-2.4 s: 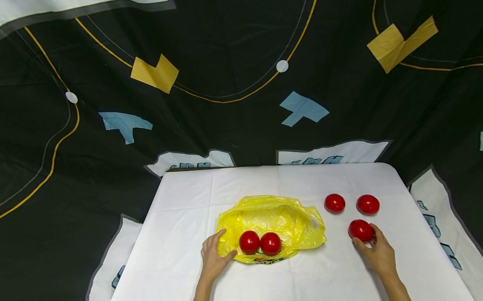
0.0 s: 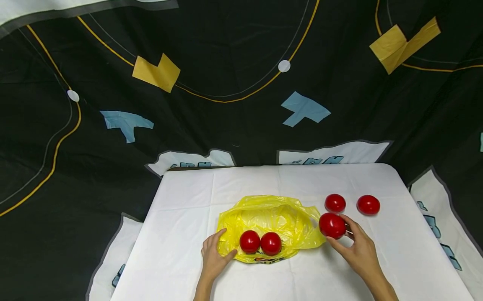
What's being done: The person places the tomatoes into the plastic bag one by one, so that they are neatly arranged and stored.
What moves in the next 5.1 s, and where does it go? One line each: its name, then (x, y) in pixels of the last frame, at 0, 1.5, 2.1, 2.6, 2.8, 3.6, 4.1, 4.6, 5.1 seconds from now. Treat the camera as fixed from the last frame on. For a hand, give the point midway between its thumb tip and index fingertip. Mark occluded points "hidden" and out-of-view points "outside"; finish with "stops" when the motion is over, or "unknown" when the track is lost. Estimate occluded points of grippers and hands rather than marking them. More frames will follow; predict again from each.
red tomato: (332, 226) (295, 237) (293, 238) stops
right hand: (326, 225) (290, 236) stops

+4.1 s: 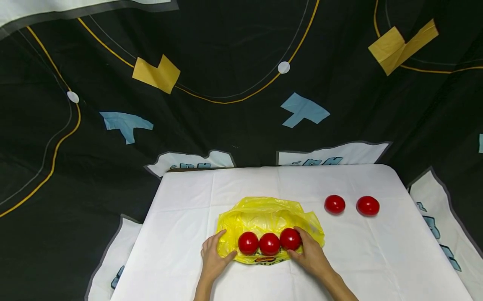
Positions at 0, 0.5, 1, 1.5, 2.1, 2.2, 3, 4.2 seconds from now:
right hand: (285, 237) (286, 236) (288, 236) (299, 236) (322, 234) (326, 234) (344, 233) (367, 223)

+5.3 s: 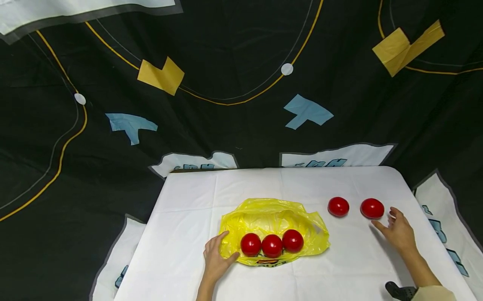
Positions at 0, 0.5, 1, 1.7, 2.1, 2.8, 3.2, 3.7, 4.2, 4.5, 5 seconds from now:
red tomato: (372, 209) (372, 209) (372, 209) (372, 209) (373, 211) (371, 216) (373, 221) (364, 223) (343, 225) (337, 226) (322, 225)
right hand: (375, 214) (371, 213) (369, 211) (369, 211) (369, 212) (367, 217) (369, 221) (360, 223) (339, 223) (332, 224) (317, 224)

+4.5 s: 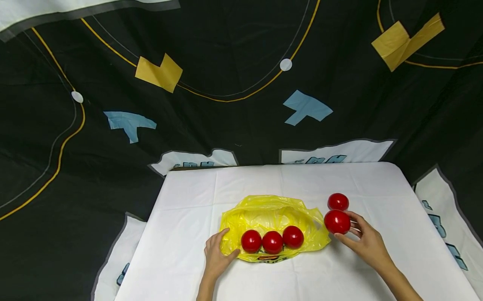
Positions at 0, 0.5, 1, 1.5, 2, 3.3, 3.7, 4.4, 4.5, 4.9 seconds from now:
red tomato: (337, 222) (322, 221) (300, 222) (283, 222) (270, 219) (263, 222) stops
right hand: (332, 221) (317, 221) (295, 221) (278, 222) (265, 219) (258, 221) stops

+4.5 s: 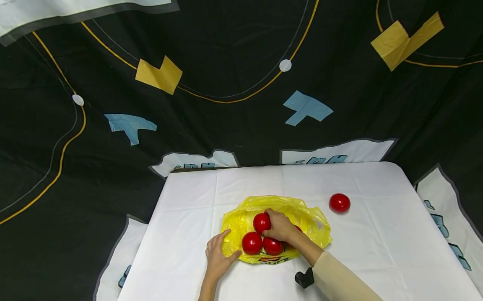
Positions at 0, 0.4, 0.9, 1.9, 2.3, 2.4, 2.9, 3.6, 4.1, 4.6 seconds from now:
right hand: (257, 221) (257, 221) (256, 221) (260, 220) (266, 222) (268, 222) (279, 221) (319, 212) (338, 210) (344, 208)

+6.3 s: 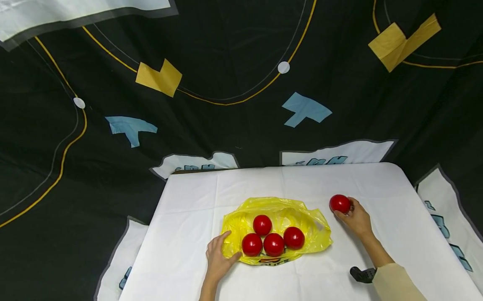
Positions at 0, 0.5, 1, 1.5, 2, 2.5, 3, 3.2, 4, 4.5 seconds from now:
red tomato: (340, 205) (340, 208) (343, 215) (340, 215) (322, 217) (298, 226) (285, 222) (283, 222) stops
right hand: (336, 205) (335, 208) (338, 215) (336, 215) (317, 217) (294, 225) (280, 222) (279, 221) (276, 220) (275, 220)

